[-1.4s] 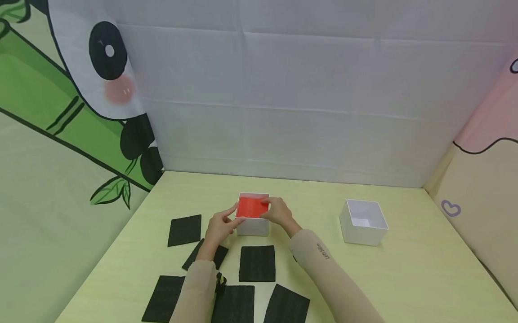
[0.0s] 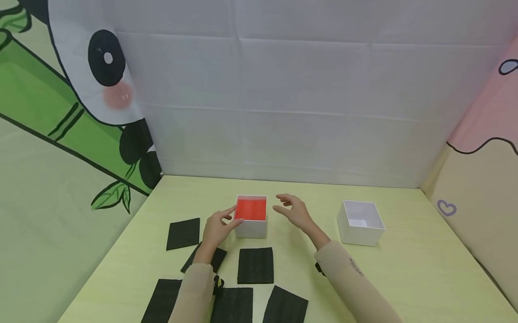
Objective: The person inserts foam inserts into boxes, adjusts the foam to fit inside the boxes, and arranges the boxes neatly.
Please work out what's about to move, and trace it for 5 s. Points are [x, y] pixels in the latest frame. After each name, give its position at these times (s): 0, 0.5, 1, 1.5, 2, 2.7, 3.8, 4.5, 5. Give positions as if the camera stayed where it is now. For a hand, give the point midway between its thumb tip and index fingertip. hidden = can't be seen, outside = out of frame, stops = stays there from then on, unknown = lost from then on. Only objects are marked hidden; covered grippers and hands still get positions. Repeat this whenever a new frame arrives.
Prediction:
left hand: [233, 212] [233, 214] [235, 219] [237, 222] [240, 225] [242, 230] [255, 249] [275, 281] [275, 295]
right hand: [268, 202] [283, 201] [301, 202] [325, 201] [350, 206] [368, 213] [370, 218] stops

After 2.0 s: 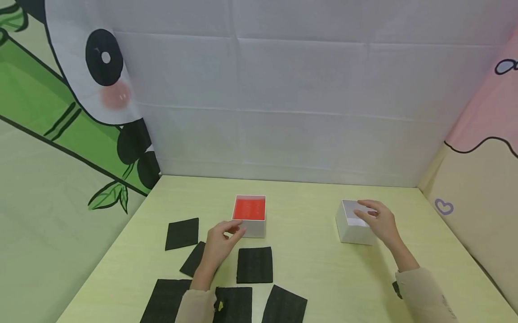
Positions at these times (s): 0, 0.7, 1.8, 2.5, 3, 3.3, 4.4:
left hand: [238, 225] [240, 230] [253, 248] [273, 281] [273, 294] [276, 302] [273, 306]
right hand: [348, 205] [366, 212] [368, 217] stops

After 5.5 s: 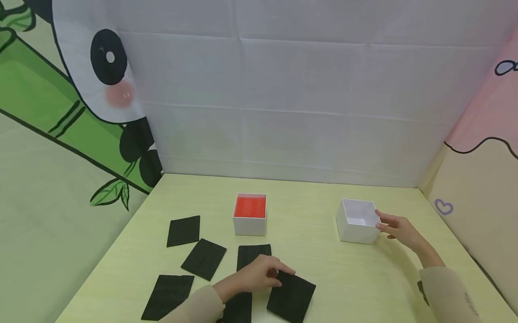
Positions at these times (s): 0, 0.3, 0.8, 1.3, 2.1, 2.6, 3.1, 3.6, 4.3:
black foam square: [291, 297] [292, 294] [298, 284] [306, 273] [312, 251] [320, 240] [329, 230] [334, 226] [343, 216]
left hand: [281, 278] [282, 269] [284, 262] [289, 254] [292, 238] [300, 228] [308, 220] [312, 216] [321, 206]

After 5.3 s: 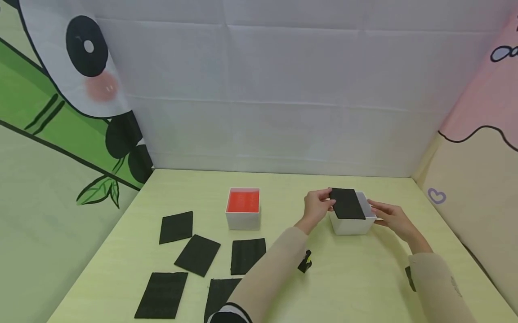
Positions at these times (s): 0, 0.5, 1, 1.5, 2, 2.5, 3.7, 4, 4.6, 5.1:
black foam square: [347, 204] [352, 203] [351, 203] [354, 205] [355, 205] [357, 214] [355, 212] [356, 212] [355, 212] [351, 214]
left hand: [326, 194] [331, 194] [328, 193] [330, 197] [331, 195] [346, 213] [344, 224] [342, 226] [341, 225] [352, 216]

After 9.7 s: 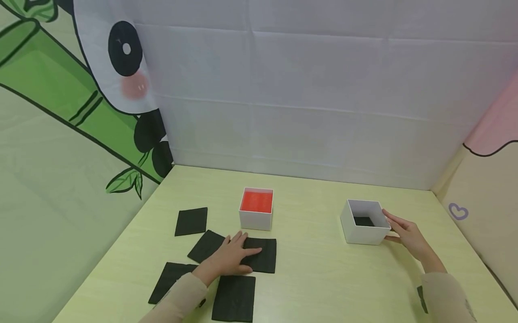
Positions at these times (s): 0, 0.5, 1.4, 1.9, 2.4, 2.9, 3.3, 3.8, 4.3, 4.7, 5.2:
black foam square: [261, 256] [260, 256] [262, 257] [263, 258] [275, 254] [286, 253] [297, 252] [318, 246] [333, 243] [339, 235] [350, 224]
left hand: [249, 259] [250, 261] [248, 252] [250, 245] [260, 245] [271, 245] [281, 244] [301, 236] [318, 231] [324, 225] [330, 217]

